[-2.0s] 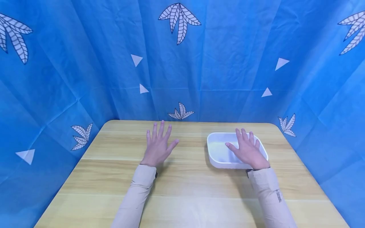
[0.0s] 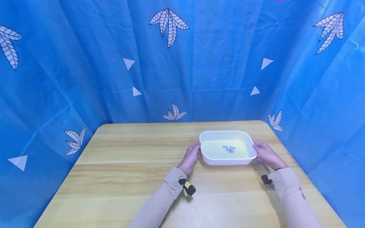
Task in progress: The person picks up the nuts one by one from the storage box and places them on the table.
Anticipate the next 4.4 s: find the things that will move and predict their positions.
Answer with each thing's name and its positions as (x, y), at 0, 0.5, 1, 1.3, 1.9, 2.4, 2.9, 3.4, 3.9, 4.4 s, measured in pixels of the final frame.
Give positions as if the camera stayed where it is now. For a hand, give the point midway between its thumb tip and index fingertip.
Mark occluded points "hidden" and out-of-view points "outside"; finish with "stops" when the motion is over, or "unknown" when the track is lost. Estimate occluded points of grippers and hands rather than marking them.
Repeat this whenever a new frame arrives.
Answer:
white plastic storage box: (228, 148) (223, 148) (217, 150) stops
left hand: (198, 144) (195, 146) (189, 149) (188, 149) (187, 148) (188, 148) (187, 148) (187, 148) (184, 146) (177, 141)
right hand: (249, 145) (244, 146) (239, 147) (238, 148) (242, 139) (241, 139) stops

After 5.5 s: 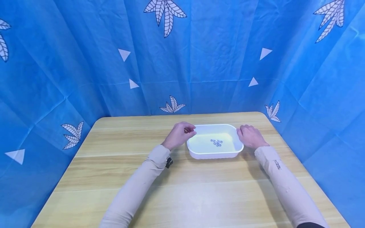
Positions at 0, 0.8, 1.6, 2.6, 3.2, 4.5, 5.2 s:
left hand: (194, 131) (203, 137) (210, 140) (211, 143) (210, 145) (210, 147) (209, 148)

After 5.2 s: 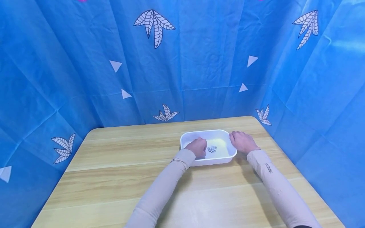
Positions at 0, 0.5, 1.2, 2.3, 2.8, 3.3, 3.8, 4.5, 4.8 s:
small metal nut: hidden hidden (206, 145) (201, 142) (194, 141) (185, 140) (173, 142) (159, 146) (158, 149)
left hand: (202, 154) (202, 151) (203, 147) (199, 145) (192, 143) (182, 141) (171, 143) (157, 147) (156, 149)

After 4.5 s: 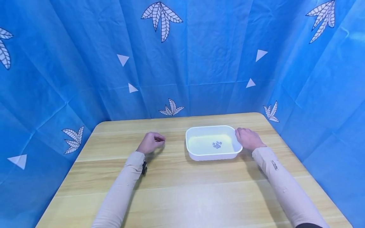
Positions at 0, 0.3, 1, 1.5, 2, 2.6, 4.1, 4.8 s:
left hand: (162, 142) (161, 143) (161, 146) (161, 147) (164, 138) (179, 131) (208, 144) (213, 146)

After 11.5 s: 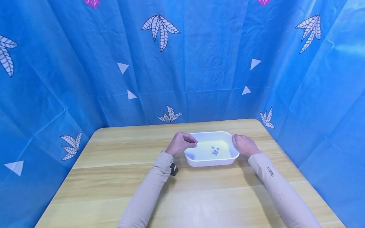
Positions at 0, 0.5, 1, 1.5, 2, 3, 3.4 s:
small metal nut: (197, 144) (190, 143) (183, 143) (175, 144) (169, 147) stops
left hand: (195, 144) (188, 144) (181, 144) (173, 145) (167, 148) stops

